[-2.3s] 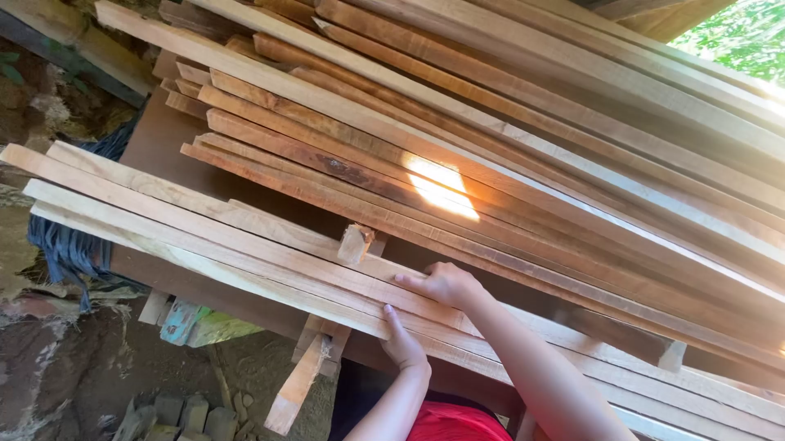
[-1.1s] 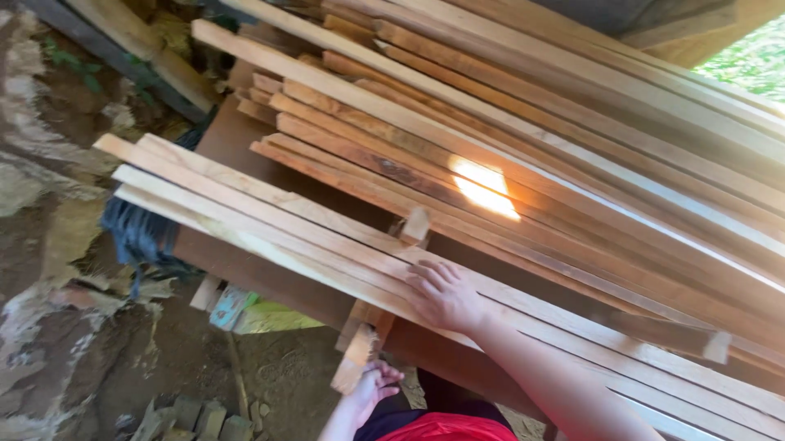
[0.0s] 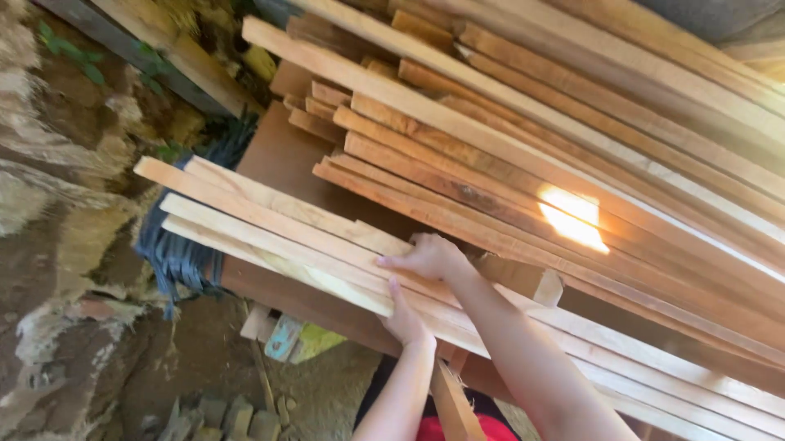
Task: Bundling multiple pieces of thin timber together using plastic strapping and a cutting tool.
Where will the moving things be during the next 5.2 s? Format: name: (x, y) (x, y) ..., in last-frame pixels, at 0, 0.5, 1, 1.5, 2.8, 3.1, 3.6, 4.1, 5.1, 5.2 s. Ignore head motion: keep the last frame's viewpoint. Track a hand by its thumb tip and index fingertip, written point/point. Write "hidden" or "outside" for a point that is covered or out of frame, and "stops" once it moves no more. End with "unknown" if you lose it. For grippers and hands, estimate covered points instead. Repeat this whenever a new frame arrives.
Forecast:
bundle of pale timber strips: (491, 321) (487, 322) (486, 316) (498, 312) (498, 312) (494, 312) (496, 314) (482, 300) stops
dark plastic strap: hidden hidden hidden hidden (415, 217) (463, 280) (465, 279) (451, 261) (452, 291) (461, 267)
left hand: (392, 279)/(383, 285) (389, 279)/(390, 284) (311, 300)/(320, 295) (229, 296)/(222, 274) (347, 296)/(369, 289) (364, 287)/(391, 268) (361, 292)/(382, 273) (350, 328)/(352, 314) (389, 376)/(396, 366) (404, 360)/(411, 351)
right hand: (381, 266)/(413, 250) (377, 260)/(409, 234) (346, 288)/(349, 276) (246, 269)/(256, 265) (438, 231)/(433, 226) (405, 230)/(422, 238) (405, 233)/(420, 240) (463, 299)/(458, 275) (444, 281)/(441, 263) (444, 270)/(440, 262)

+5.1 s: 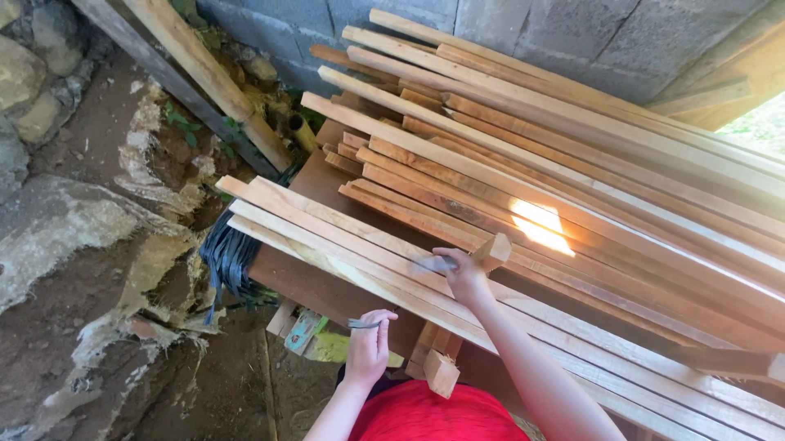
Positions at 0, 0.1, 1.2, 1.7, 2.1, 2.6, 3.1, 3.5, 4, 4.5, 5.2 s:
dark plastic strap: (442, 262) (448, 239) (411, 229) (432, 237) (430, 246) (423, 246) (424, 247) (426, 252) stops
left hand: (385, 320)/(392, 317) (398, 301)/(404, 298) (427, 230)/(424, 233) (443, 226)/(429, 230) (435, 233)/(423, 241) (429, 238)/(427, 243) (430, 239)/(424, 243) (419, 252)/(412, 261) (412, 260)/(408, 272) (419, 255)/(414, 271) (423, 255)/(425, 272)
right hand: (436, 260)/(435, 250) (436, 250)/(434, 247) (430, 242)/(428, 238) (431, 245)/(428, 247) (438, 236)/(433, 244) (438, 235)/(443, 235) (433, 246)/(430, 246) (435, 232)/(438, 245) (428, 244)/(435, 252) (428, 251)/(433, 250) (425, 246)/(418, 255)

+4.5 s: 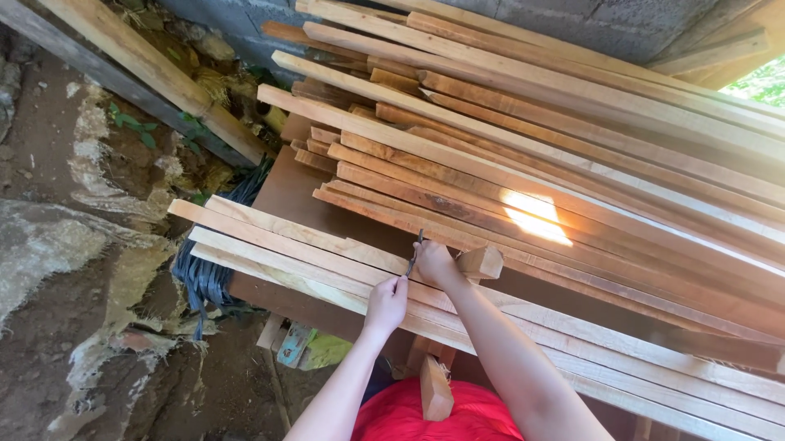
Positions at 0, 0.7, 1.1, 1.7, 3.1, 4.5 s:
dark plastic strap: (411, 266) (411, 265) (412, 277) (406, 285) (398, 304) (401, 292)
left hand: (405, 276)/(401, 292) (410, 269)/(415, 286) (409, 291)/(410, 310) (413, 267)/(415, 264) (409, 266)/(405, 288) (411, 265)/(408, 287)
right hand: (417, 254)/(423, 251) (413, 250)/(407, 260) (410, 251)/(409, 263) (412, 242)/(408, 255) (405, 250)/(402, 261) (410, 261)/(410, 266)

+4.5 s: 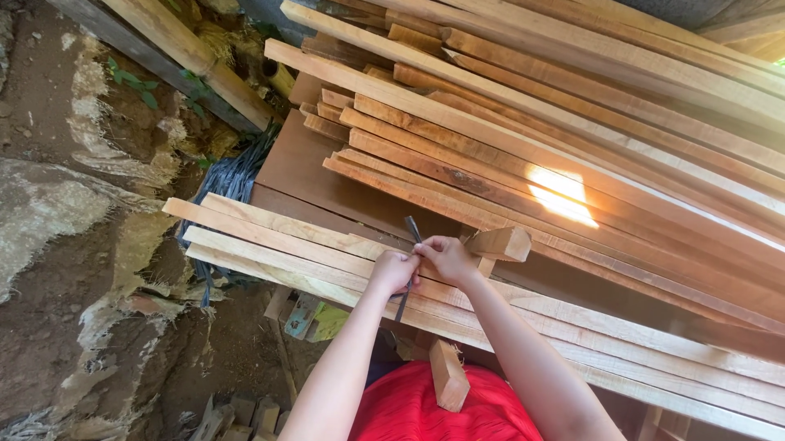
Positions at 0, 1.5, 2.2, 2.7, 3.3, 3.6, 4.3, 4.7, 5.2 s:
dark plastic strap: (408, 282) (413, 282) (409, 281) (413, 274) (405, 272) (411, 266) (412, 268) (406, 269) (387, 281)
left hand: (419, 254)/(417, 277) (369, 272)/(371, 292) (415, 310)/(406, 329) (420, 310)/(415, 327) (415, 293)/(404, 296) (416, 276)/(406, 276) (412, 286)/(402, 288) (400, 316)/(403, 307) (388, 285)/(391, 275)
right hand: (418, 248)/(418, 253) (422, 235)/(418, 248) (410, 239)/(408, 246) (412, 239)/(409, 247) (410, 231)/(406, 243) (425, 253)/(415, 251) (425, 264)/(412, 256) (425, 241)/(417, 235) (427, 224)/(415, 223)

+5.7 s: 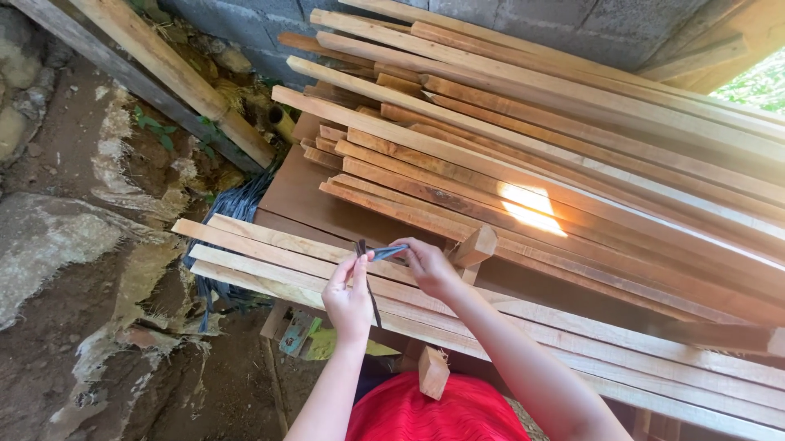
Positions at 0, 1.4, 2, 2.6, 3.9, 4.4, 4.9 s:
dark plastic strap: (380, 255) (402, 238) (398, 233) (396, 242) (404, 263) stops
left hand: (364, 260)/(365, 251) (407, 244)/(408, 239) (403, 245)/(401, 245) (406, 269)/(402, 265) (412, 238)/(404, 245) (402, 258)/(398, 265) (405, 256)/(401, 258)
right hand: (405, 249)/(396, 246) (399, 189)/(384, 202) (408, 256)/(403, 248) (403, 250)/(402, 251) (409, 248)/(405, 258) (405, 263)/(402, 250) (411, 264)/(404, 266)

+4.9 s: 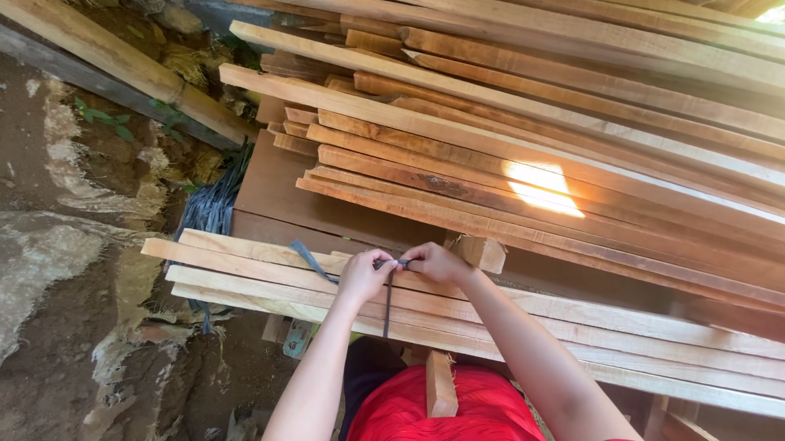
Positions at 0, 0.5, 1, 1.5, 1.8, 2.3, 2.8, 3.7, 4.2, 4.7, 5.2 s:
left hand: (396, 263)/(393, 263) (400, 265)/(392, 267) (394, 288)/(390, 293) (404, 273)/(405, 296) (405, 279)/(401, 295) (395, 283)/(403, 291) (395, 285)/(396, 303) (393, 285)/(394, 300) (393, 261)/(388, 280) (399, 282)/(397, 299) (400, 288)/(399, 304)
right hand: (404, 267)/(397, 269) (401, 256)/(403, 262) (404, 238)/(403, 247) (408, 242)/(405, 251) (406, 249)/(403, 258) (403, 245)/(400, 258) (400, 248)/(396, 255) (397, 237)/(395, 250) (401, 233)/(398, 248) (406, 235)/(403, 240) (402, 245)/(399, 248)

